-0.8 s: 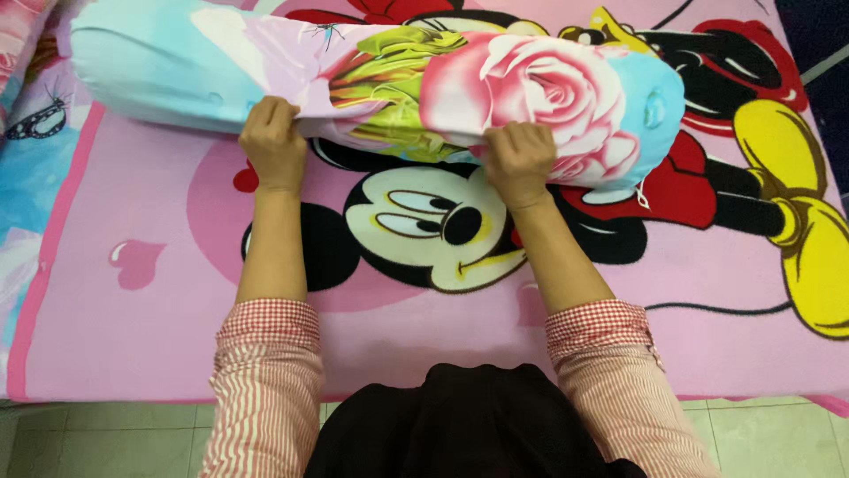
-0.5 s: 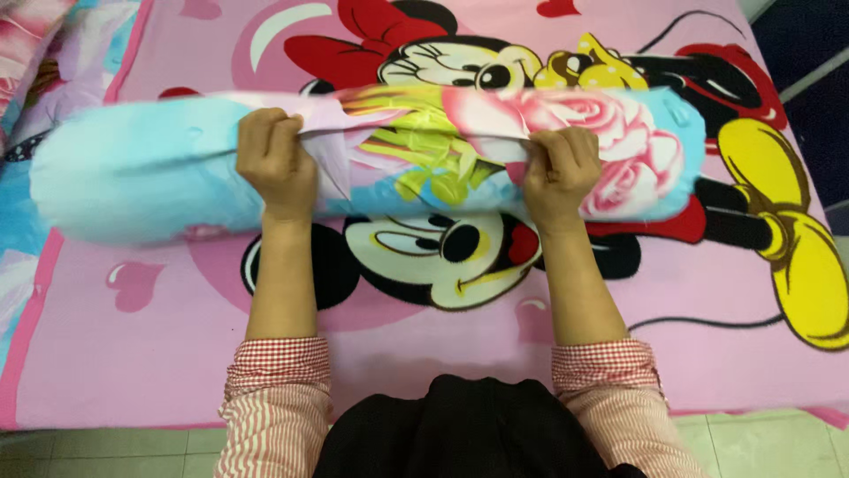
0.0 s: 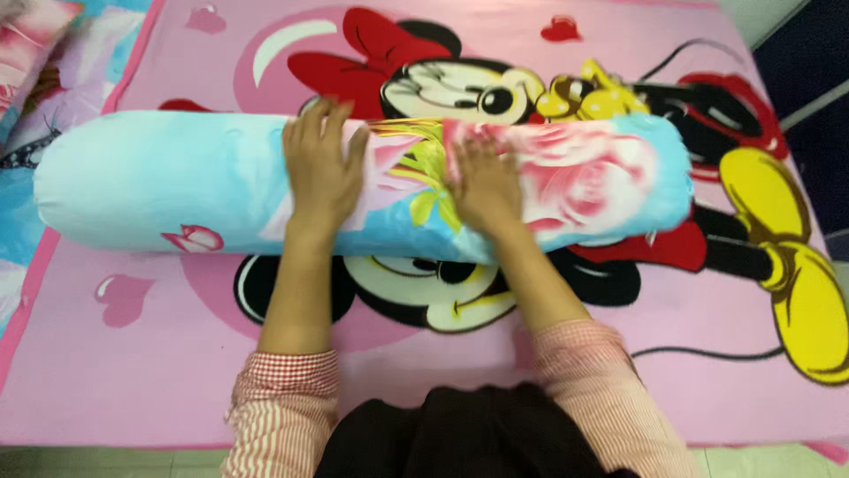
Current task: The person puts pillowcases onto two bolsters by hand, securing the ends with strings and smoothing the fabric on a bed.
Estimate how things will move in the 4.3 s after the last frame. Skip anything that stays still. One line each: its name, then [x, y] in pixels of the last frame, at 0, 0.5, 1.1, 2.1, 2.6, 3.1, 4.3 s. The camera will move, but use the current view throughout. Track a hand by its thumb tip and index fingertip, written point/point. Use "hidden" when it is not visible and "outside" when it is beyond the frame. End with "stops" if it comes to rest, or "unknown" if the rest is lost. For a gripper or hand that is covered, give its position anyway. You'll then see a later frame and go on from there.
blue floral bolster: [369, 186] [363, 186] [371, 182] [382, 183] [388, 165] [394, 122] [386, 98]
left hand: [373, 136]/[355, 117] [484, 148]/[463, 101] [535, 143]/[530, 91] [324, 156]/[290, 118] [324, 192]/[277, 157] [314, 151]/[258, 121] [415, 87]/[396, 69]
right hand: [450, 168]/[465, 133] [550, 147]/[553, 123] [600, 128]/[606, 119] [476, 142]/[493, 101] [406, 201]/[412, 156] [461, 176]/[444, 127] [490, 113]/[508, 80]

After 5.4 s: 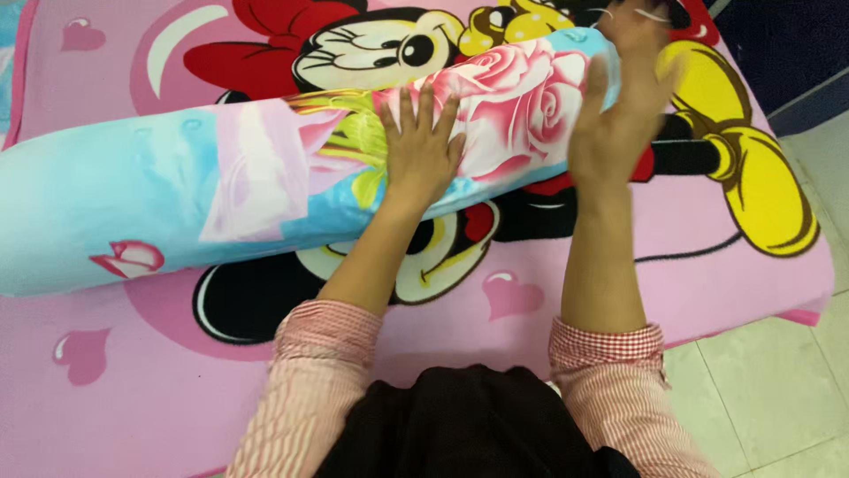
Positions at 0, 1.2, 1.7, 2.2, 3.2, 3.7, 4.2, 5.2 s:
blue floral bolster: [318, 169] [321, 207] [328, 208] [345, 213] [311, 149] [336, 138] outside outside
left hand: [462, 137]/[452, 93] [453, 163]/[427, 124] [282, 148]/[251, 111] [168, 200]/[127, 172] [282, 200]/[225, 173] [203, 221]/[216, 190] [136, 113]/[111, 76] [313, 200]/[286, 173]
right hand: [585, 81]/[597, 50] [501, 117]/[518, 84] [343, 194]/[339, 148] [302, 218]/[288, 176] [323, 246]/[294, 218] [401, 186]/[415, 165] [371, 71]/[386, 50] [318, 201]/[306, 168]

